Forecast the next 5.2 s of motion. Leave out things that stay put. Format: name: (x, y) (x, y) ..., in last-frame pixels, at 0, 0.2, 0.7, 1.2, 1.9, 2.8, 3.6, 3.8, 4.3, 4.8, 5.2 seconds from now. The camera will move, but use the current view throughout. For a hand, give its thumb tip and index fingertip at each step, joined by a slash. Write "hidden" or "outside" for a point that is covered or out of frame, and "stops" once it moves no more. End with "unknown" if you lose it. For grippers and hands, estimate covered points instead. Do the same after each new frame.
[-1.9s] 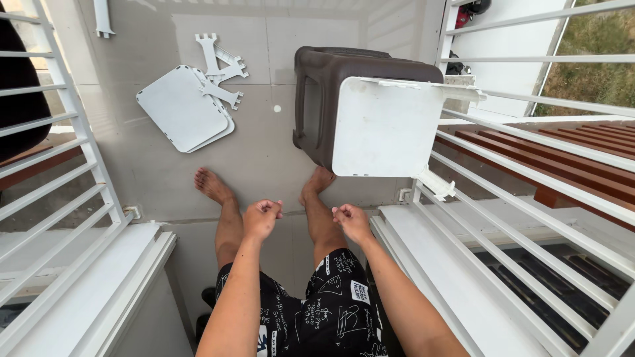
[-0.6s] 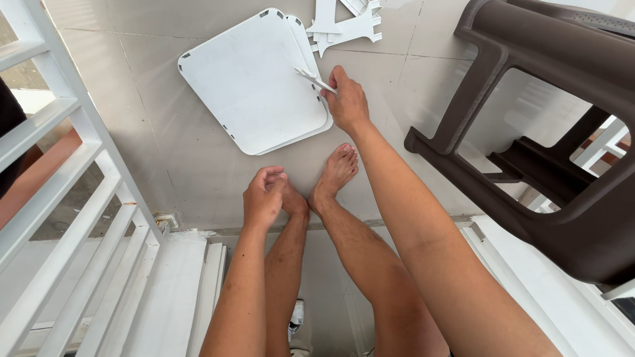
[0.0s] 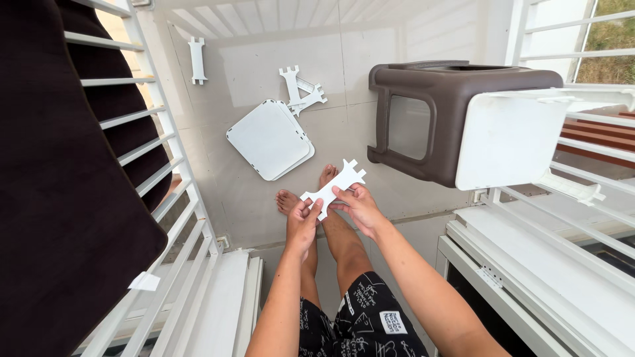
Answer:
white plastic shelf leg: (333, 187) (352, 213) (433, 241) (465, 232) (492, 227) (503, 220) (498, 212) (502, 214) (515, 201) (510, 200) (524, 209)
white shelf panel with legs attached: (511, 141) (511, 141) (511, 141) (511, 141) (511, 141) (511, 141) (516, 144) (520, 145) (527, 135) (526, 135) (536, 139)
left hand: (321, 201)/(322, 200) (347, 236)/(344, 230) (480, 290)/(467, 276) (548, 279)/(523, 255) (551, 264)/(566, 252) (505, 193)/(525, 144) (503, 193)/(522, 145) (506, 188)/(529, 142) (511, 186)/(529, 138) (509, 186)/(524, 138) (518, 170)/(525, 130)
right hand: (338, 188)/(335, 183) (392, 222)/(388, 222) (523, 313)/(506, 299) (547, 287)/(531, 273) (542, 219)/(511, 219) (538, 200)/(516, 206) (519, 192)/(503, 198) (524, 191)/(506, 198) (538, 183)/(515, 191) (527, 184)/(513, 186) (533, 188)/(517, 194)

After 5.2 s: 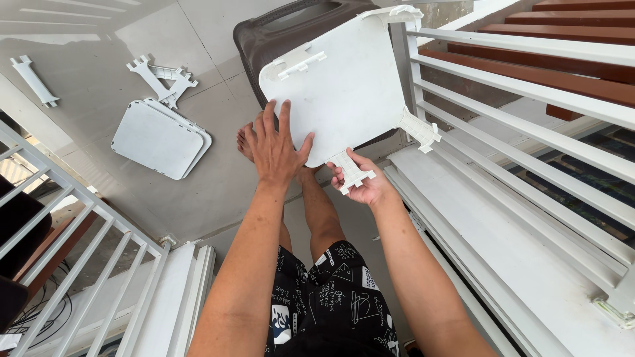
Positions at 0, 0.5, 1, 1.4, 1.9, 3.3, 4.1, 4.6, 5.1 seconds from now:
white plastic shelf leg: (349, 170) (385, 155) (401, 102) (405, 100) (402, 101) (395, 96) stops
white shelf panel with legs attached: (335, 89) (332, 101) (324, 82) (324, 81) (324, 83) (325, 100) stops
left hand: (311, 136)/(284, 95) (283, 133)/(273, 114) (299, 145)/(278, 123) (299, 139)/(286, 142) (292, 137)/(293, 149) (114, 293)/(152, 269) (84, 316)/(94, 305) (64, 345)/(80, 329) (73, 340)/(97, 326)
right hand: (348, 146)/(335, 156) (381, 130)/(377, 146) (390, 124)/(401, 102) (395, 92)/(401, 90) (393, 92)/(398, 97) (111, 321)/(102, 292) (159, 265)/(165, 261) (122, 303)/(140, 292) (145, 296)/(152, 284)

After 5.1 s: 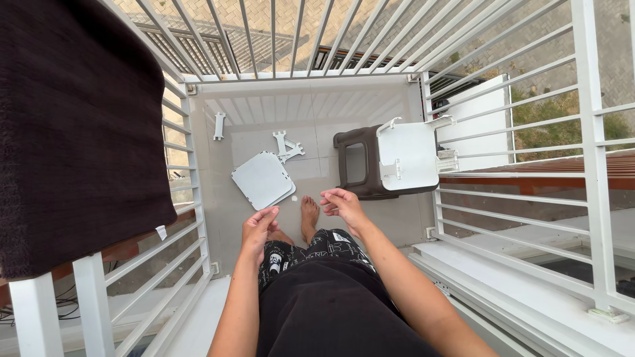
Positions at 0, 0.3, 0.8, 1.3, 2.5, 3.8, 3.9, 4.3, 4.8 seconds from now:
white square shelf panel: (262, 179) (262, 179) (262, 179) (262, 179) (252, 176) (288, 206) (298, 216) (321, 214) (371, 211)
left hand: (272, 208)/(276, 212) (253, 218)/(260, 219) (255, 203)/(255, 206) (250, 189)/(235, 194) (253, 191)/(245, 199) (252, 225)/(255, 218) (258, 226)/(261, 220) (281, 224)/(283, 226) (341, 233)/(336, 220)
right hand: (327, 193)/(323, 194) (311, 201)/(308, 199) (294, 183)/(294, 184) (285, 165)/(287, 154) (269, 175)/(280, 166) (335, 222)/(327, 216) (342, 227)/(333, 222) (367, 216)/(361, 217) (416, 224)/(406, 222)

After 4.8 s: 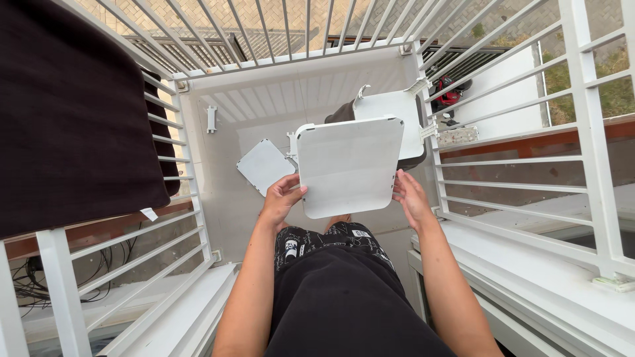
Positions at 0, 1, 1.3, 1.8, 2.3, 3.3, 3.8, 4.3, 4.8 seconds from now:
white shelf panel with legs attached: (399, 114) (399, 114) (399, 114) (399, 114) (399, 114) (377, 101) (385, 78) (382, 77) (402, 67)
white square shelf panel: (349, 167) (434, 145) (433, 133) (431, 119) (418, 119) (416, 117) (413, 116) (411, 118) (408, 122)
left hand: (305, 187)/(302, 175) (407, 127)/(407, 138) (402, 119)/(406, 127) (376, 95)/(380, 105) (377, 73)/(385, 86) (383, 80)/(381, 82) (389, 81)/(381, 77) (385, 84)/(376, 82) (382, 90)/(370, 95)
right hand: (399, 173)/(389, 173) (455, 139)/(472, 126) (412, 88)/(422, 75) (395, 72)/(409, 81) (389, 69)/(403, 85) (387, 73)/(399, 86) (388, 77)/(399, 91) (383, 76)/(397, 90) (413, 79)/(422, 72)

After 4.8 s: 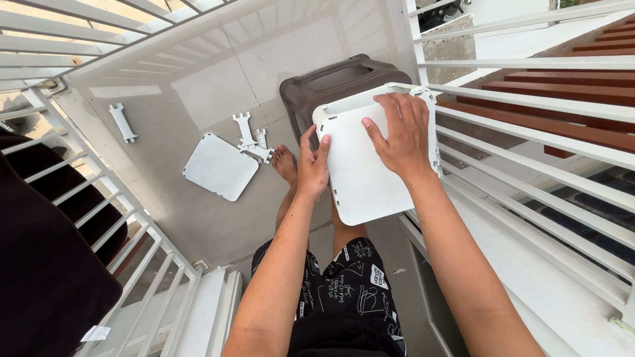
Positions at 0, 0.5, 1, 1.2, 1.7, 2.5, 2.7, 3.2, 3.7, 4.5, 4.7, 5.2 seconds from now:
white plastic shelf leg: hidden (421, 160) (402, 89) (404, 69) (431, 161) (371, 221) hidden hidden hidden hidden hidden (388, 217)
white shelf panel with legs attached: (352, 102) (371, 97) (403, 174) (423, 153) (430, 203) (415, 216) (399, 211) (402, 211) (407, 219) (414, 217) (417, 216) (422, 215)
white square shelf panel: (375, 161) (368, 157) (359, 143) (369, 129) (386, 152) (384, 163) (379, 162) (378, 163) (381, 166) (388, 162) stops
left hand: (328, 136)/(315, 128) (333, 162)/(332, 165) (337, 166)/(342, 167) (341, 168)/(357, 166) (337, 183)/(361, 184) (368, 192)/(374, 174) (370, 180)/(377, 166) (376, 171)/(386, 155) (378, 171)/(389, 153) (379, 171)/(395, 150) stops
right hand: (373, 122)/(385, 107) (427, 174)/(404, 171) (382, 186)/(385, 187) (396, 190)/(382, 187) (438, 195)/(440, 198) (443, 198)/(438, 188) (430, 195)/(423, 187) (439, 175)/(454, 164) (417, 179)/(408, 185) (415, 179)/(409, 187) (415, 179)/(411, 187) (414, 178)/(415, 186)

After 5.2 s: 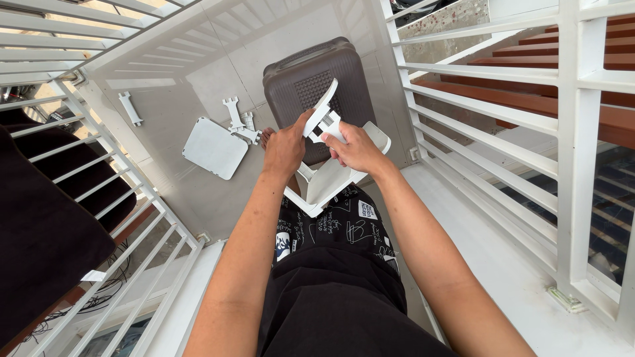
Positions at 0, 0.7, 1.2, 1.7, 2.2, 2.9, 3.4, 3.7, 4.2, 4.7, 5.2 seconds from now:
white plastic shelf leg: (306, 173) (310, 173) (318, 163) (327, 153) (335, 143) (320, 110) (333, 131) (329, 137) (329, 133) (329, 129) hidden
white shelf panel with legs attached: (339, 173) (340, 172) (337, 173) (360, 138) (356, 103) (348, 83) (371, 121) (367, 124) (369, 119) (362, 109) (358, 109)
white square shelf panel: (308, 124) (312, 122) (305, 130) (314, 107) (291, 125) (285, 107) (310, 120) (306, 120) (312, 111) (305, 112) (292, 133)
left hand: (300, 135)/(310, 110) (303, 143)/(314, 112) (332, 147)/(318, 116) (299, 122)/(303, 114) (299, 123)/(280, 103) (285, 106)/(280, 88) (310, 182)/(300, 152) (323, 168)/(293, 134) (347, 167)/(347, 136) (357, 160)/(355, 135) (350, 146)/(348, 136)
right hand: (322, 136)/(330, 145) (322, 138)/(328, 141) (330, 132)/(331, 142) (325, 150)/(333, 146) (330, 172)/(324, 166) (353, 104)/(359, 98) (351, 174)/(361, 157) (391, 152)/(396, 139) (367, 158)/(371, 138) (357, 172)/(366, 137) (362, 160)/(371, 132)

